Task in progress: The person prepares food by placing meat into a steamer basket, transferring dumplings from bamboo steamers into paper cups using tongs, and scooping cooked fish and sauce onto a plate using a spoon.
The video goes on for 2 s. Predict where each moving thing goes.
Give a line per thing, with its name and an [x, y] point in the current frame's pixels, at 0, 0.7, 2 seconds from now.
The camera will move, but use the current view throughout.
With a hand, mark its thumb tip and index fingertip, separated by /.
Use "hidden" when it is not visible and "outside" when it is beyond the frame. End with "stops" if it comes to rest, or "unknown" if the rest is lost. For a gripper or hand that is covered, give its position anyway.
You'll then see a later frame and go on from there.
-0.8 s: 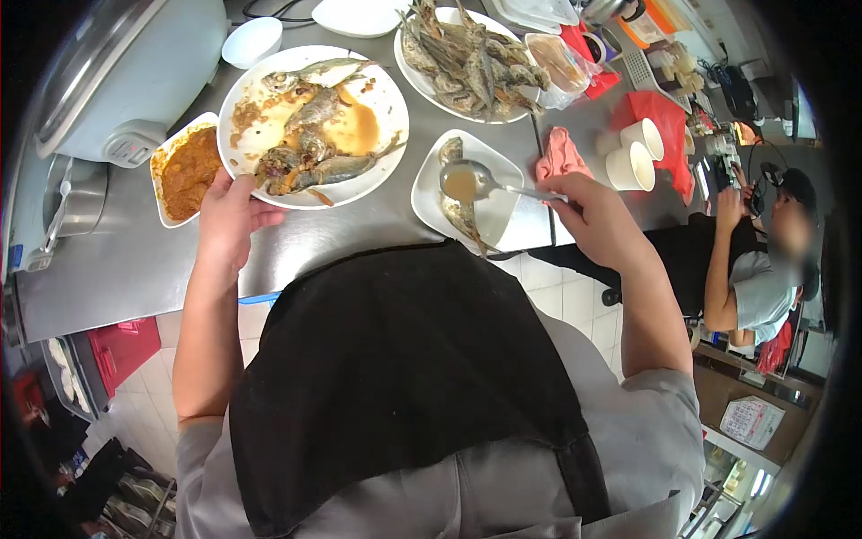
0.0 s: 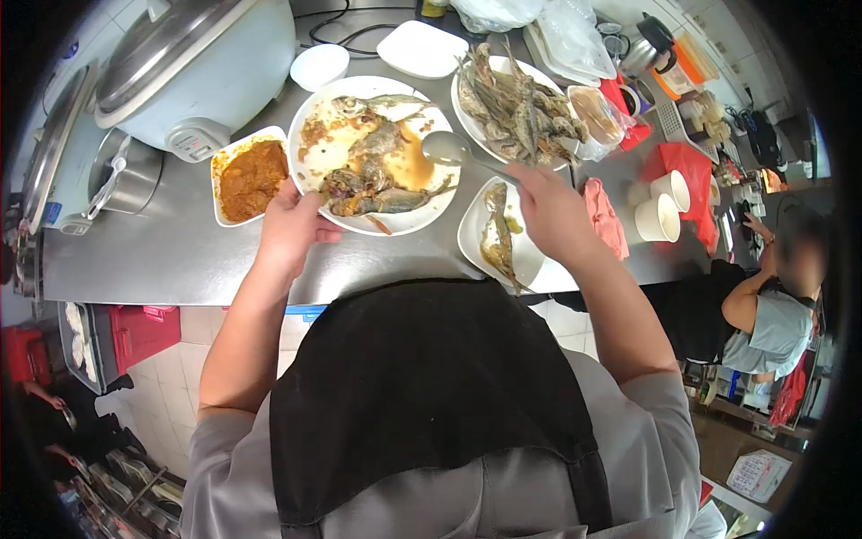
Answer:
metal spoon: [465, 156] [445, 181] [468, 159]
right hand: [527, 193]/[515, 174] [505, 206]/[487, 190] [535, 199]/[516, 174]

